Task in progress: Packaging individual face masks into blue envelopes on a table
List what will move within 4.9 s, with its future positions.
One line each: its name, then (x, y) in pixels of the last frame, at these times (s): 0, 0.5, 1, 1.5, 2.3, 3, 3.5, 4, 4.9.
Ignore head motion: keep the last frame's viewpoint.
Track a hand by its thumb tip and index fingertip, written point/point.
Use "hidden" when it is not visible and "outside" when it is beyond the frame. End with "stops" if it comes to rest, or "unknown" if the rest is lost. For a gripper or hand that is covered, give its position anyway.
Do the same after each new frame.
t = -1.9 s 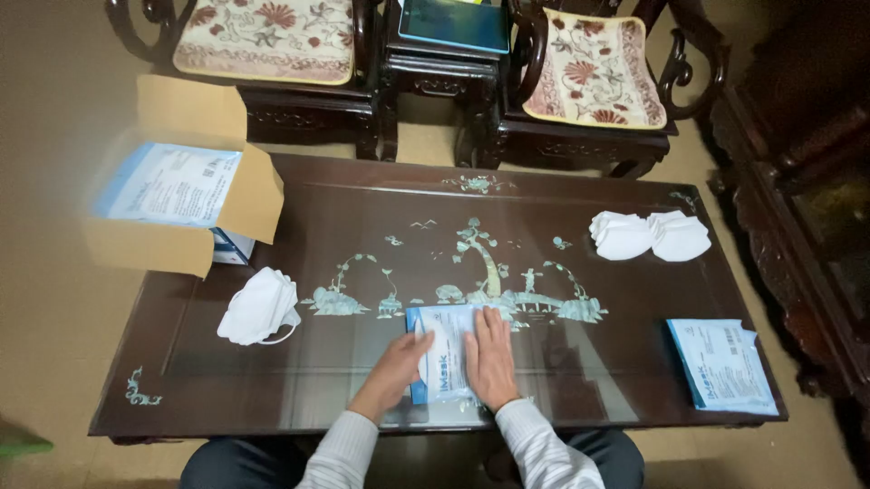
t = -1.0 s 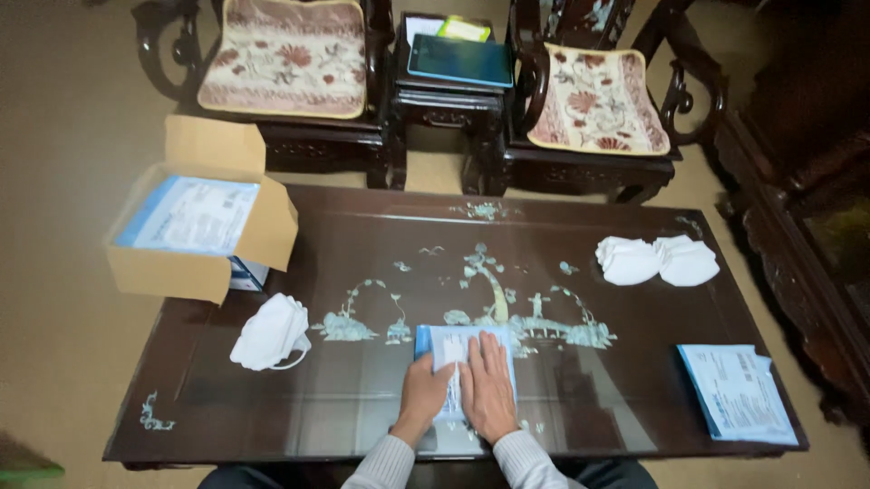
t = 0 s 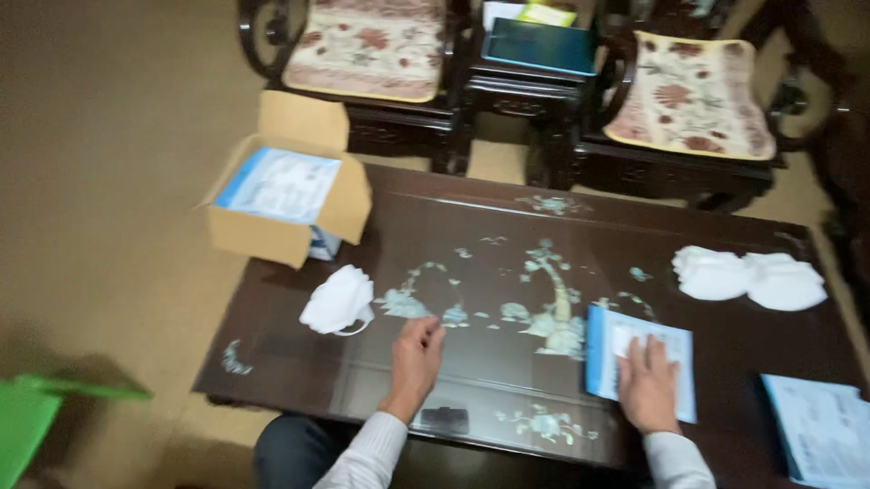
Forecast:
blue mask envelope: (640, 364) (640, 362) (640, 362) (640, 365) (640, 365) (640, 362) (634, 364) (568, 354) (536, 361)
white face mask: hidden (340, 296) (360, 297) (503, 331) (497, 360) (494, 351) (505, 360) (519, 370) (518, 348)
left hand: (441, 331)/(439, 323) (345, 314)/(316, 301) (350, 308)/(352, 303) (493, 340)/(488, 344) (484, 361)/(488, 356) (493, 344)/(496, 342) (509, 349)/(507, 353) (513, 365)/(517, 373) (538, 359)/(525, 360)
right hand: (618, 363)/(633, 340) (620, 358)/(634, 337) (623, 363)/(655, 340) (505, 338)/(503, 346) (523, 342)/(505, 347) (604, 349)/(616, 339) (594, 365)/(600, 366) (548, 367)/(550, 367) (540, 362)/(553, 332)

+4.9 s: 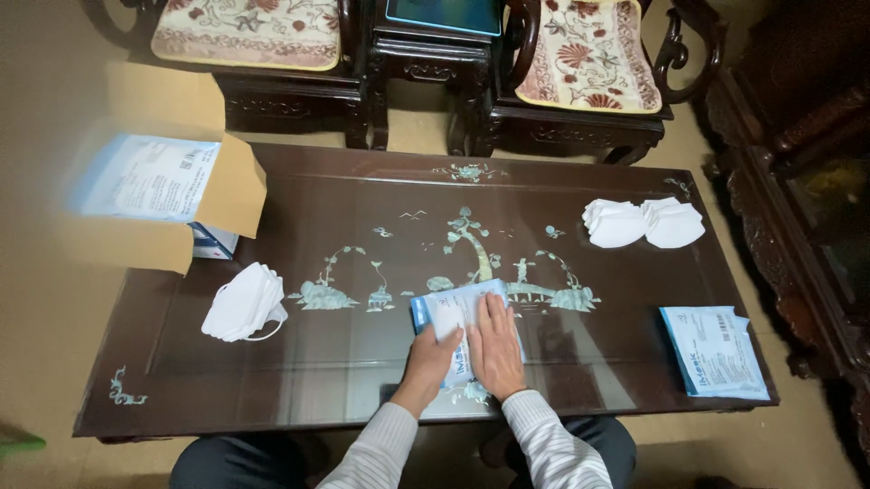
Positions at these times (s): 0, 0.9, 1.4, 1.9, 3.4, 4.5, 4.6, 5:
blue mask envelope: (465, 330) (465, 332) (478, 325) (562, 311) stops
white face mask: hidden hidden hidden hidden (369, 305) (428, 305) (430, 328) (431, 334)
left hand: (467, 328)/(456, 330) (446, 330)/(449, 336) (401, 325)/(397, 316) (392, 318)/(397, 310) (345, 311)/(341, 310) (423, 322)/(423, 320) (421, 333)/(425, 322) (419, 329)/(423, 321)
right hand: (470, 330)/(480, 299) (462, 336)/(465, 303) (465, 331)/(476, 300) (554, 315)/(561, 291) (539, 302)/(535, 291) (437, 323)/(435, 324) (449, 324)/(437, 318) (444, 317)/(441, 314)

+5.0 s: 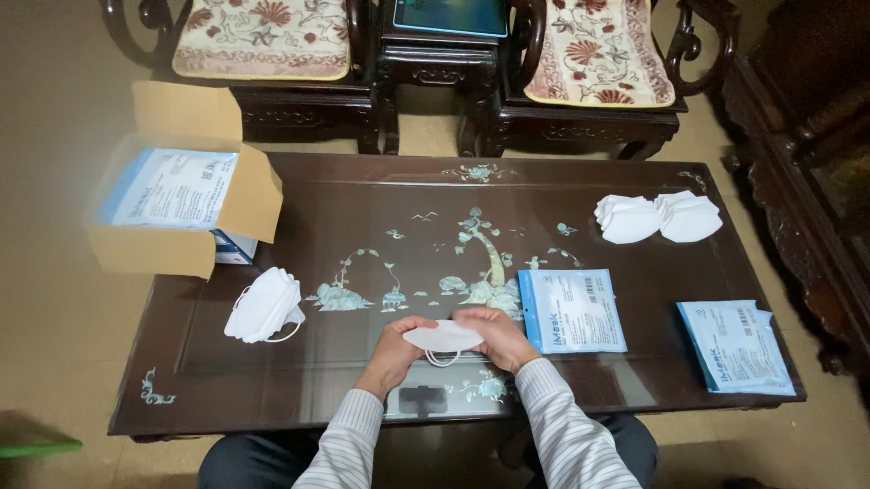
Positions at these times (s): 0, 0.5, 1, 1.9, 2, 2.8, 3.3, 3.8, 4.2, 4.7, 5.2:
blue mask envelope: (571, 311) (571, 311) (575, 312) (469, 326) (469, 326) (469, 321) (469, 321) (469, 324) (505, 319) (590, 317) (589, 317)
white face mask: (443, 336) (432, 320) (433, 324) (439, 333) (443, 333) hidden hidden hidden hidden hidden hidden
left hand: (432, 331)/(435, 323) (435, 313)/(430, 311) (432, 313)/(431, 313) (427, 309)/(440, 323) (427, 305)/(445, 315) (456, 322)/(454, 321) (454, 321)/(449, 339) (444, 320)/(436, 336) (405, 327)/(403, 316) (291, 315)/(287, 292) (255, 319)/(226, 309)
right hand: (456, 318)/(453, 316) (481, 306)/(488, 298) (539, 320)/(549, 318) (468, 328)/(471, 317) (481, 321)/(490, 292) (473, 329)/(480, 294) (465, 333)/(473, 297) (459, 331)/(468, 298) (491, 328)/(506, 297) (582, 321)/(597, 302) (583, 319)/(597, 301)

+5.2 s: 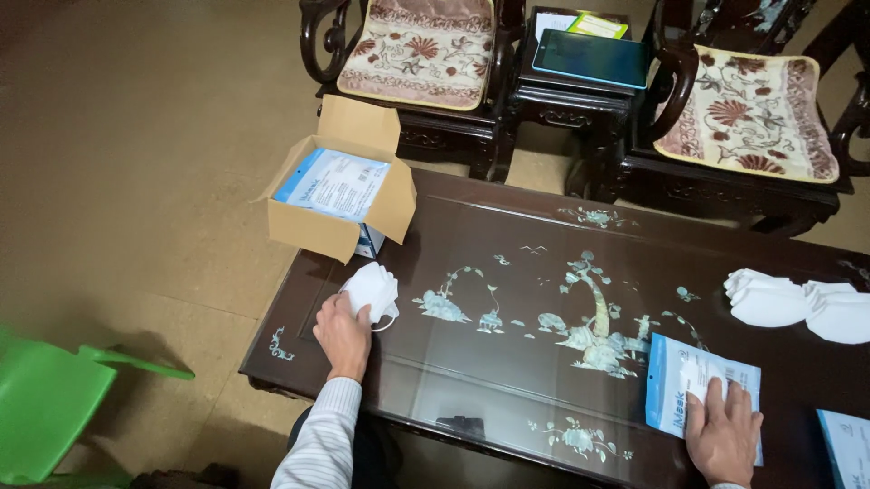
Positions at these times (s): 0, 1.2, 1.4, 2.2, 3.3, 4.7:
blue mask envelope: (703, 397) (703, 398) (703, 398) (703, 398) (703, 398) (571, 359)
white face mask: (367, 292) (534, 348) (535, 338) (528, 329) (521, 355) (527, 366)
left hand: (367, 310)/(346, 295) (520, 351)/(510, 364) (513, 337)/(511, 336) (522, 343)/(518, 347) (526, 346)/(524, 345) (530, 361)/(517, 370)
right hand: (694, 397)/(713, 382) (562, 363)/(552, 340) (547, 348)/(541, 343) (533, 345)/(533, 346) (538, 355)/(544, 350) (544, 376)/(549, 380)

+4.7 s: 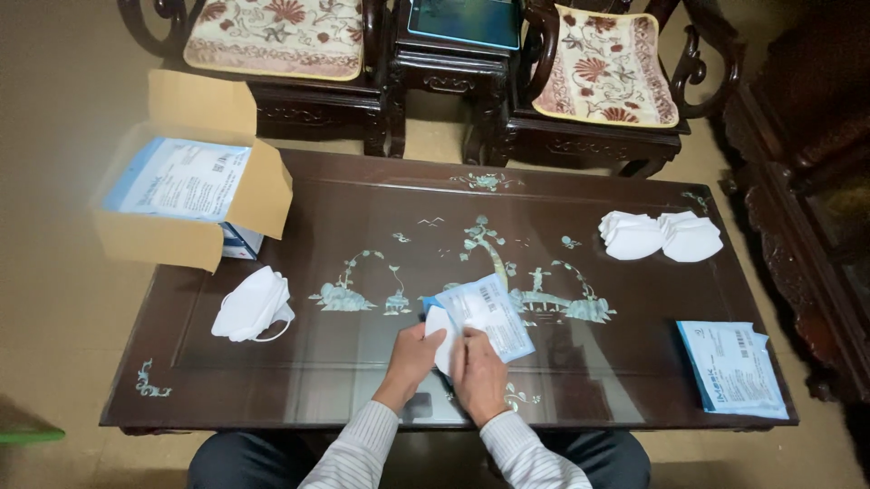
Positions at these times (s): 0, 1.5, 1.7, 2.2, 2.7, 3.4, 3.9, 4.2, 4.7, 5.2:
blue mask envelope: (478, 323) (473, 331) (473, 332) (469, 334) (567, 324) (588, 321) (584, 329) stops
white face mask: hidden hidden hidden hidden hidden (256, 297) (296, 294) (442, 325) (447, 306) (443, 310)
left hand: (443, 333)/(430, 344) (459, 327)/(459, 336) (454, 329)/(449, 344) (419, 321)/(419, 321) (402, 327)/(403, 320) (253, 320)/(223, 308) (274, 310)/(275, 309) (425, 326)/(422, 326) (442, 315)/(438, 318) (441, 323)/(441, 323)
right hand: (458, 344)/(463, 346) (471, 335)/(479, 300) (466, 338)/(473, 303) (450, 339)/(464, 306) (551, 325)/(568, 301) (578, 318)/(591, 301) (580, 326)/(602, 306) (469, 328)/(456, 314) (458, 318)/(456, 323) (453, 324)/(453, 323)

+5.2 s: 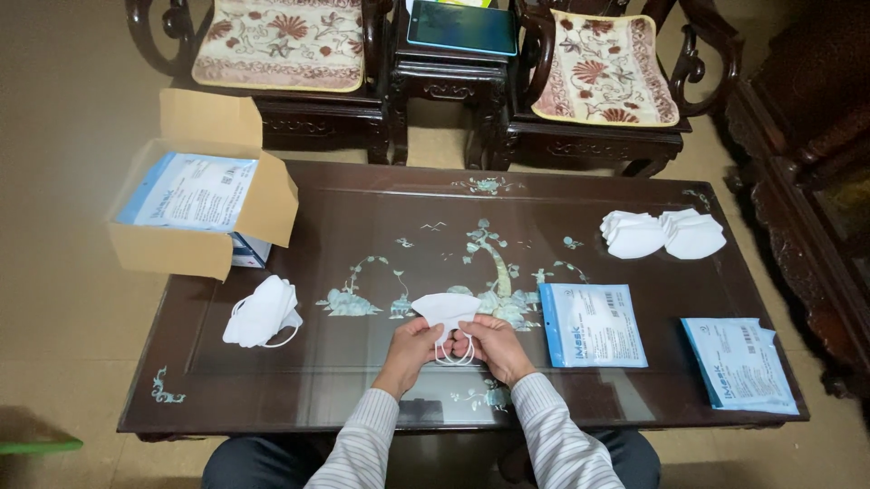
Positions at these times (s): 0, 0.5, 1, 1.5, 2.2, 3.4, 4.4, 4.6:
blue mask envelope: (593, 325) (593, 325) (593, 325) (595, 326) (526, 323) (468, 329) stops
white face mask: (446, 311) (451, 342) (444, 324) (446, 329) (467, 339) (450, 321) hidden hidden
left hand: (444, 323)/(444, 324) (442, 338)/(446, 331) (445, 318)/(441, 317) (443, 319)/(440, 319) (465, 327)/(465, 326) (473, 325)/(464, 330) (450, 329)/(441, 327) (408, 323)/(398, 316)
right hand: (456, 324)/(456, 323) (470, 322)/(460, 319) (461, 322)/(468, 315) (555, 328)/(576, 313) (509, 331)/(510, 332) (470, 334)/(479, 303) (459, 338)/(468, 305) (455, 338)/(470, 305)

